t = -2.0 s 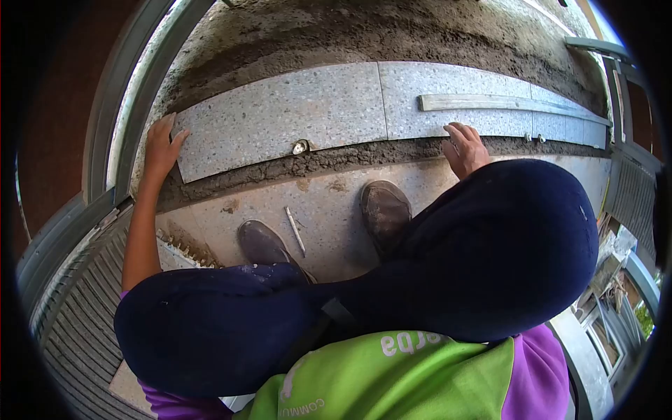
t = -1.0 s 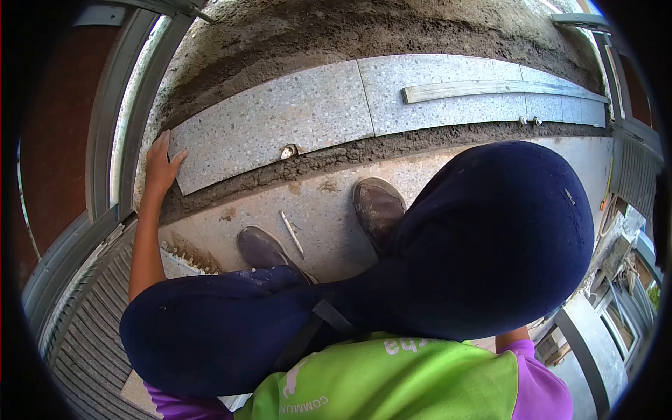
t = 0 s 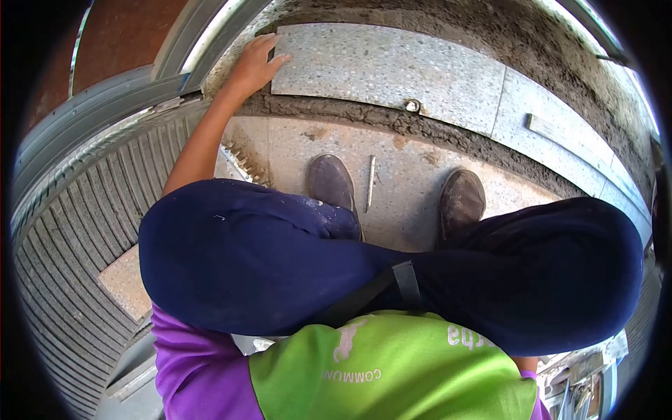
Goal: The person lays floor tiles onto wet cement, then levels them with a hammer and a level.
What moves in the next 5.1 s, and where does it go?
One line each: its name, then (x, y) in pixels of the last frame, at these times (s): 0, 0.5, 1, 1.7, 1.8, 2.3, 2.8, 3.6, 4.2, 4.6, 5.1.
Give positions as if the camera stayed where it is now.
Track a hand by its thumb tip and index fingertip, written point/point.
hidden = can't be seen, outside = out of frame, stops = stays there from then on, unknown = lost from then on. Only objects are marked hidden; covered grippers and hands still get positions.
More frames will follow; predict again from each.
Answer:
left hand: (286, 57)/(275, 35) (311, 85)/(307, 67) (239, 218)/(236, 191) outside outside outside outside outside unknown
right hand: (528, 253)/(531, 251) (524, 261)/(526, 261) (526, 285)/(527, 286) outside outside unknown

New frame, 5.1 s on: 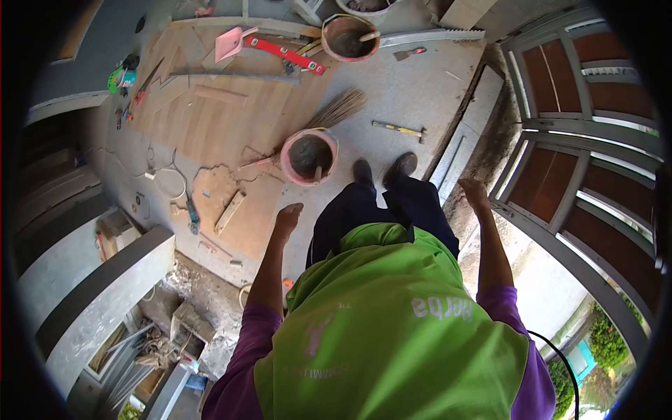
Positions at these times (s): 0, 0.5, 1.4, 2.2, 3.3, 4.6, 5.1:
red spirit level: (286, 55) (286, 55) (286, 55) (286, 55) (278, 53) (388, 11) outside
left hand: (301, 207)/(302, 207) (302, 213)/(301, 212) (309, 201)/(308, 202) (400, 100)/(399, 103) (388, 81)/(391, 88) outside outside
right hand: (460, 180)/(459, 182) (452, 223)/(454, 220) (449, 226)/(450, 225) (384, 77)/(387, 81) (301, 65)/(306, 60) (424, 67)/(413, 74) (451, 44)/(433, 53)

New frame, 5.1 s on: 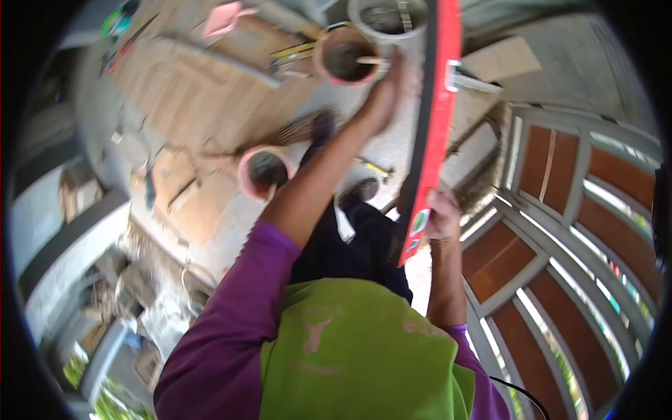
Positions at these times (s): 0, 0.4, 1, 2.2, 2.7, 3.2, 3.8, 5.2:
red spirit level: (442, 79) (364, 159) (201, 211) (219, 240) (156, 257) (122, 277) (122, 287) (119, 287)
stick broom: (278, 139) (278, 139) (278, 139) (258, 150) (182, 134) (126, 192) (110, 259) (72, 252)
left hand: (396, 50)/(433, 72) (358, 128)/(408, 146) (195, 198)/(222, 207) (230, 263)/(244, 267) (167, 262)/(186, 261) (116, 275)/(133, 269) (102, 281)/(119, 279) (125, 294)/(126, 284)
right hand: (432, 190)/(409, 176) (381, 223)/(368, 225) (304, 222)/(308, 223) (255, 151)/(255, 146) (165, 141)/(176, 142) (113, 192)/(122, 188) (159, 294)/(142, 272) (114, 275)/(116, 260)

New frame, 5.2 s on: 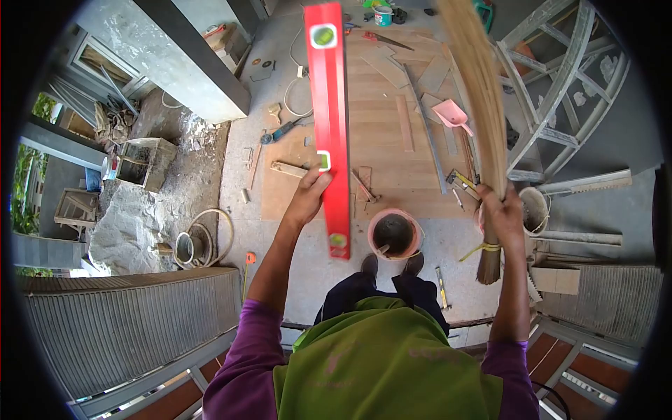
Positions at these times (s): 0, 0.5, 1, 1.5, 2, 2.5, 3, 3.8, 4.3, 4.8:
red spirit level: (333, 160) (330, 108) (294, 107) (308, 120) (295, 144) (337, 113) (392, 116) (526, 205) (542, 290) (540, 319)
stick broom: (488, 131) (393, 154) (404, 151) (361, 156) (431, 172) (428, 153) (428, 153) hidden hidden hidden
left hand: (327, 170)/(336, 168) (344, 124)/(341, 119) (312, 115)/(310, 111) (322, 130)/(318, 130) (301, 158)/(302, 146) (320, 115)/(344, 107) (377, 112)/(397, 117) (507, 194)/(512, 204) (594, 179)/(579, 170) (592, 251)/(579, 255)
right hand: (483, 187)/(486, 186) (419, 231)/(430, 214) (436, 232)/(451, 217) (399, 243)/(405, 230) (434, 219)/(443, 213) (429, 213)/(433, 194) (406, 256)/(421, 230) (494, 280)/(527, 265) (508, 352)/(526, 329) (512, 360)/(522, 352)

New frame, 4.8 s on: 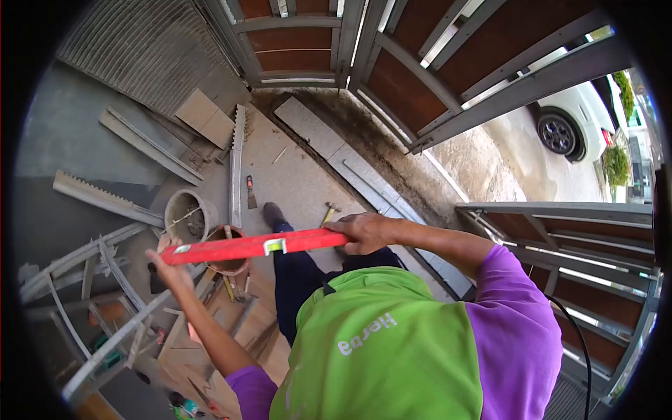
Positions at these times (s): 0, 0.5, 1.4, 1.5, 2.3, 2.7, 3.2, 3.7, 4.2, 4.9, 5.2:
red spirit level: (274, 244) (266, 186) (328, 127) (331, 127) (345, 144) (346, 147) (348, 150) (348, 150) (349, 151) (323, 130) (324, 127)
left hand: (148, 250)/(166, 232) (164, 152)/(184, 152) (267, 103)/(266, 109) (279, 110)/(276, 114) (305, 110)/(305, 105) (301, 112)/(300, 107) (299, 114)/(298, 108) (295, 112)/(293, 107) (293, 112)/(290, 106) (284, 111)/(281, 105) (282, 112)/(280, 106)
right hand: (351, 246)/(328, 221) (311, 203)/(307, 183) (347, 150)/(349, 143) (348, 150)/(350, 143) (358, 160)/(359, 156) (359, 164)/(360, 158) (363, 169)/(367, 159) (364, 167)/(370, 161) (361, 165)/(365, 162) (337, 144)/(340, 143) (336, 142)/(339, 142)

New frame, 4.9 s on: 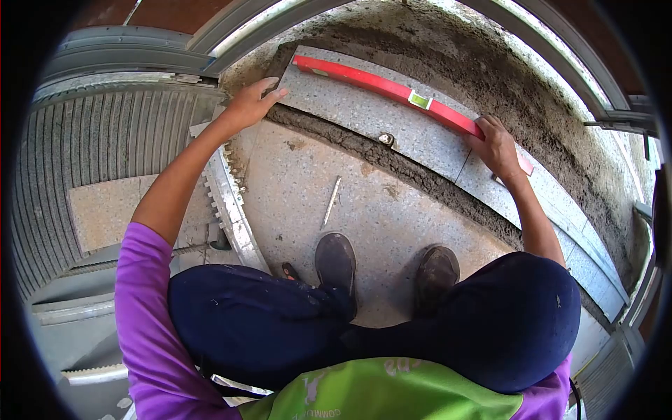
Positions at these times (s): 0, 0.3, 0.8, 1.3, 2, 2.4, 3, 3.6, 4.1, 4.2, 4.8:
left hand: (283, 92)/(274, 79) (282, 94)/(274, 82) (288, 95)/(279, 83) (290, 96)/(284, 83) (315, 99)/(315, 82) (320, 103)/(318, 82) (249, 169)/(242, 151) (200, 274)/(201, 265) (218, 141)/(223, 128) (261, 94)/(270, 78) (533, 223)/(533, 217)
right hand: (472, 137)/(478, 129) (468, 130)/(475, 126) (474, 135)/(479, 115) (499, 135)/(511, 119) (507, 315)/(507, 317) (466, 315)/(477, 308) (580, 189)/(580, 182) (477, 47)/(474, 34) (508, 131)/(507, 125) (528, 176)/(528, 176) (439, 348)/(445, 351)

